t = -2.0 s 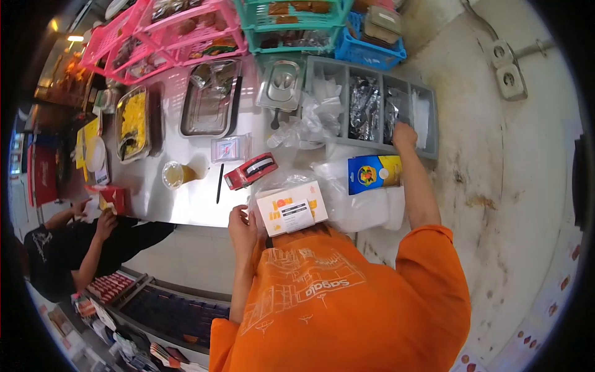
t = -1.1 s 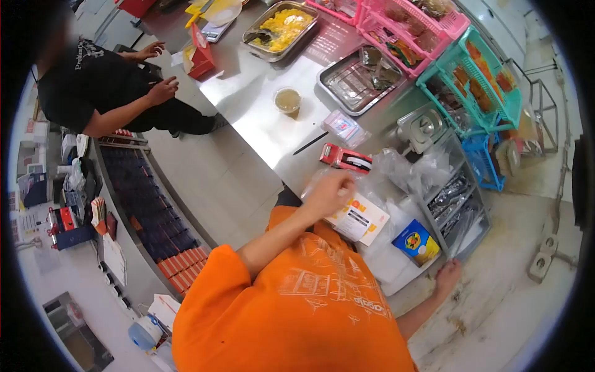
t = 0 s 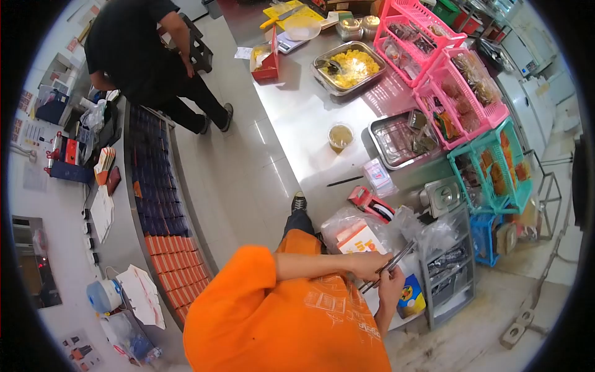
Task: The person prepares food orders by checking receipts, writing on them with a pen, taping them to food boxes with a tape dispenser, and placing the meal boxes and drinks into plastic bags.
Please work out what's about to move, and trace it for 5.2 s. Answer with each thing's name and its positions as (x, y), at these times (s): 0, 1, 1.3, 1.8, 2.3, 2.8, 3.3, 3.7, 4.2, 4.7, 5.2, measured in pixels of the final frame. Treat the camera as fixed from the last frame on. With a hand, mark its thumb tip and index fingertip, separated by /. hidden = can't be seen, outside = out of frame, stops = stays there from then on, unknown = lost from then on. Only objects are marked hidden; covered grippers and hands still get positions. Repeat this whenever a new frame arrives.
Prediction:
large clear plastic bag: (344, 225) (383, 248) (390, 253) (367, 237) (366, 234) (364, 235) (370, 247) (378, 251) (374, 245) (371, 240) (349, 226)
wrapped black plastic cutlery: (390, 264) (456, 296) (423, 244) (373, 220) hidden hidden hidden hidden hidden hidden hidden
small clear plastic bag: hidden hidden hidden hidden hidden hidden hidden hidden (458, 298) (453, 299) (474, 302)
left hand: (379, 277)/(389, 264) (386, 228)/(383, 231) (407, 247)/(405, 243) (368, 214)/(363, 213) (368, 224)/(364, 220) (366, 250)/(368, 237) (369, 239)/(373, 230) (391, 260)/(393, 234) (395, 237)/(400, 224) (405, 234)/(407, 222) (392, 230)/(400, 206)
right hand: (385, 270)/(384, 268) (460, 289)/(460, 294) (425, 246)/(424, 244) (371, 231)/(374, 232) (379, 226)/(381, 228) (376, 264)/(374, 268) (391, 272)/(411, 265) (411, 296)/(413, 283) (454, 301)/(448, 305) (466, 296)/(468, 293) (491, 306)/(490, 305)

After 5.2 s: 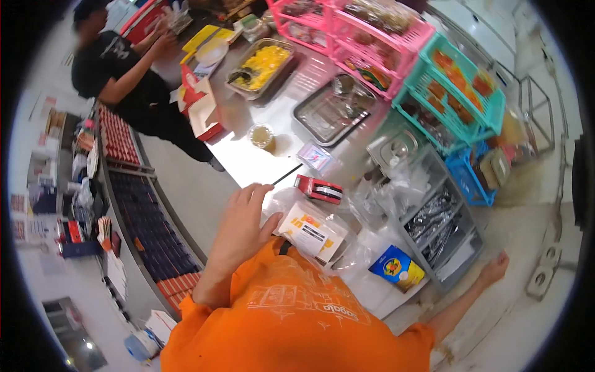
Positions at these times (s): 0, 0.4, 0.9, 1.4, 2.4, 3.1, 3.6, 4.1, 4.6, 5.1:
small clear plastic bag: (479, 256) (307, 259) (176, 159) (159, 154) (173, 165) (181, 172) (186, 176) (190, 176) (192, 177) (196, 184)
left hand: (277, 215)/(273, 189) (311, 238)/(317, 226) (166, 163)/(183, 185) (152, 147)/(161, 155) (176, 163)/(181, 159) (182, 175)/(183, 171) (187, 178)/(191, 177) (184, 170)/(183, 169) (187, 169)/(185, 167) (197, 178)/(201, 176)
right hand: (501, 254)/(501, 253) (327, 237)/(327, 239) (186, 174)/(194, 172) (165, 161)/(168, 164) (180, 169)/(182, 177) (182, 177)/(183, 183) (193, 171)/(196, 176) (203, 182)/(205, 184) (208, 185)/(211, 191) (201, 185)/(204, 180)

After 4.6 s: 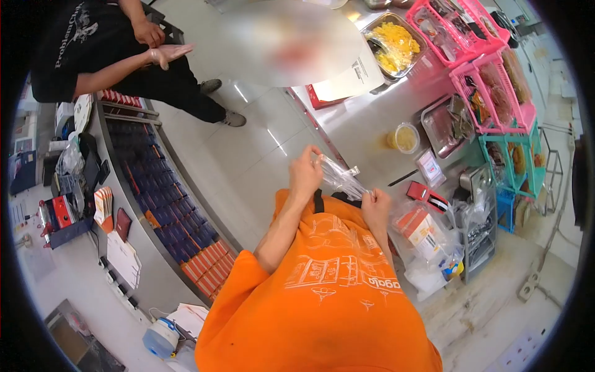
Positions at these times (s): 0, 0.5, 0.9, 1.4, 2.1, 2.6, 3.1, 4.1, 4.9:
large clear plastic bag: (426, 234) (426, 234) (426, 234) (426, 234) (426, 234) (426, 234) (426, 234) (426, 234) (443, 256)
small clear plastic bag: (340, 178) (340, 187) (345, 180) (338, 158) (368, 157) (380, 166) (387, 176) (447, 233) hidden
lidded plastic cup of yellowish drink: (403, 139) (403, 139) (403, 139) (402, 137) (379, 165) (380, 167) (389, 177) (442, 233) (463, 270)
left hand: (324, 161)/(318, 156) (327, 171)/(331, 169) (335, 163)/(330, 155) (337, 146)/(335, 145) (370, 148)/(368, 148) (378, 148)/(367, 151) (383, 173)/(377, 167) (463, 249)/(471, 239) (422, 252)/(446, 233)
right hand: (366, 194)/(373, 203) (358, 193)/(365, 188) (360, 187)/(364, 177) (398, 147)/(416, 126) (379, 172)/(398, 151) (398, 174)/(395, 179) (395, 177)/(402, 181) (439, 243)/(466, 235) (454, 264)/(465, 251)

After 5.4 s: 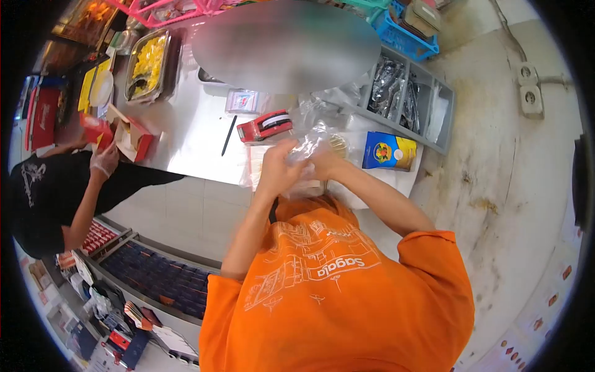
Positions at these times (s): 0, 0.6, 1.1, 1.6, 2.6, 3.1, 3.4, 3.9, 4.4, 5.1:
large clear plastic bag: (297, 160) (271, 170) (282, 166) (278, 165) (271, 167) (275, 164) (276, 163) (278, 163) (280, 164) (280, 168)
lidded plastic cup of yellowish drink: (333, 147) (319, 156) (308, 164) stops
thin clear zip tie: hidden hidden hidden hidden (371, 43) (289, 155) (292, 165) (297, 164) (302, 162) (294, 163)
left hand: (303, 162)/(298, 154) (284, 184)/(284, 172) (289, 199)/(284, 184) (292, 159)/(288, 151) (271, 150)/(281, 156) (290, 158)/(287, 154) (292, 163)/(292, 160) (289, 161)/(288, 159) (295, 165)/(291, 164) (296, 173)/(295, 168)
right hand: (299, 175)/(293, 158) (290, 178)/(299, 168) (280, 205)/(278, 191) (347, 47)/(349, 47) (378, 45)/(381, 45) (298, 160)/(304, 158) (298, 169)/(304, 164) (308, 169)/(307, 163) (309, 171)/(313, 164) (299, 161)/(300, 161)

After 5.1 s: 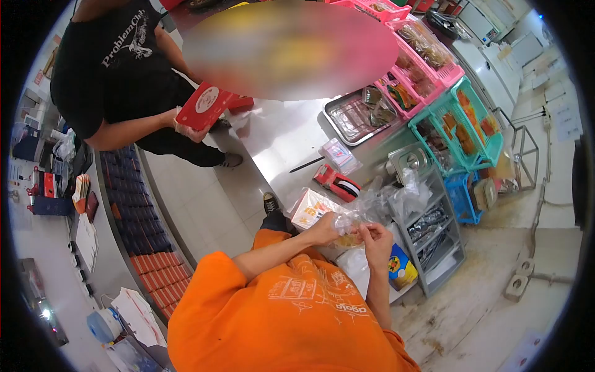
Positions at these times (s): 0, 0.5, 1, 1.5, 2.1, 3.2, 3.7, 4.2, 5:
white and orange meal box with label: (316, 211) (316, 211) (316, 211) (316, 211) (316, 211) (176, 238) (91, 263) (96, 265) (75, 231)
large clear plastic bag: (335, 219) (342, 221) (361, 213) (405, 228) (400, 228) (122, 250) (82, 259) (88, 260) (73, 232)
small clear plastic bag: (355, 228) (355, 228) (355, 228) (355, 228) (355, 228) (229, 226) hidden hidden hidden
lidded plastic cup of yellowish drink: (350, 236) (350, 236) (350, 236) (350, 236) (350, 236) (237, 224) (90, 262) hidden hidden
thin clear zip tie: (357, 225) (349, 221) (341, 217) (338, 233) (343, 231) hidden hidden hidden hidden
white paper receipt: hidden hidden hidden (215, 92) (215, 92) (215, 92) (215, 92) (215, 92) (228, 100)
left hand: (354, 232)/(352, 228) (348, 235)/(361, 220) (341, 216)/(337, 214) (342, 222)/(341, 221) (342, 227)/(340, 225) (190, 237)/(199, 234) (88, 272)/(90, 272) (116, 258)/(115, 258) (217, 83)/(211, 77)
right hand: (363, 226)/(362, 227) (345, 211)/(343, 206) (347, 224)/(346, 221) (342, 240)/(344, 236) (344, 234)/(343, 237) (240, 212)/(242, 212) (185, 216)/(189, 214) (269, 182)/(274, 188) (230, 98)/(233, 105)

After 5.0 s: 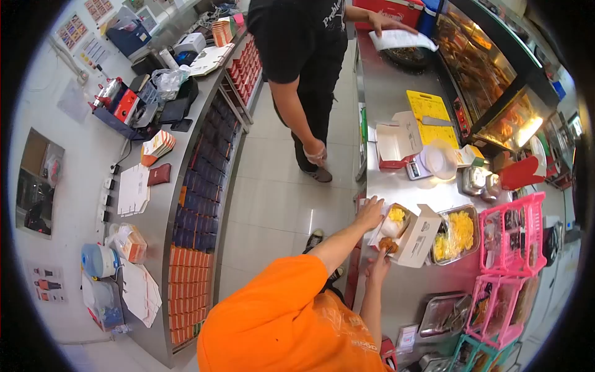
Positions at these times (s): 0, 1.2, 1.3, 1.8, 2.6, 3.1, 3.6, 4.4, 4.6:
black pen: hidden (400, 323) (402, 319) (400, 322) (403, 324) (404, 305) (423, 295) (423, 295) hidden
white paper receipt: (375, 234) (397, 305) (397, 306) (397, 306) (397, 306) (395, 303) (401, 299) stops
cream and red fried chicken meal box: (395, 231) (395, 231) (395, 231) (395, 231) (395, 231) (395, 231) (403, 245) (382, 263) (386, 262)
left hand: (381, 214)/(380, 199) (394, 302)/(412, 297) (391, 304)/(410, 298) (379, 308)/(408, 298) (378, 308)/(408, 298) (387, 294)/(408, 286) (419, 219)/(422, 206) (379, 240)/(383, 241) (387, 244)/(393, 233)
right hand: (382, 253)/(378, 257) (396, 314)/(396, 316) (397, 310)/(397, 312) (393, 311)/(393, 312) (393, 314)/(393, 315) (393, 302)/(392, 311) (434, 263)/(434, 262) (403, 282)/(399, 279) (398, 277)/(406, 278)

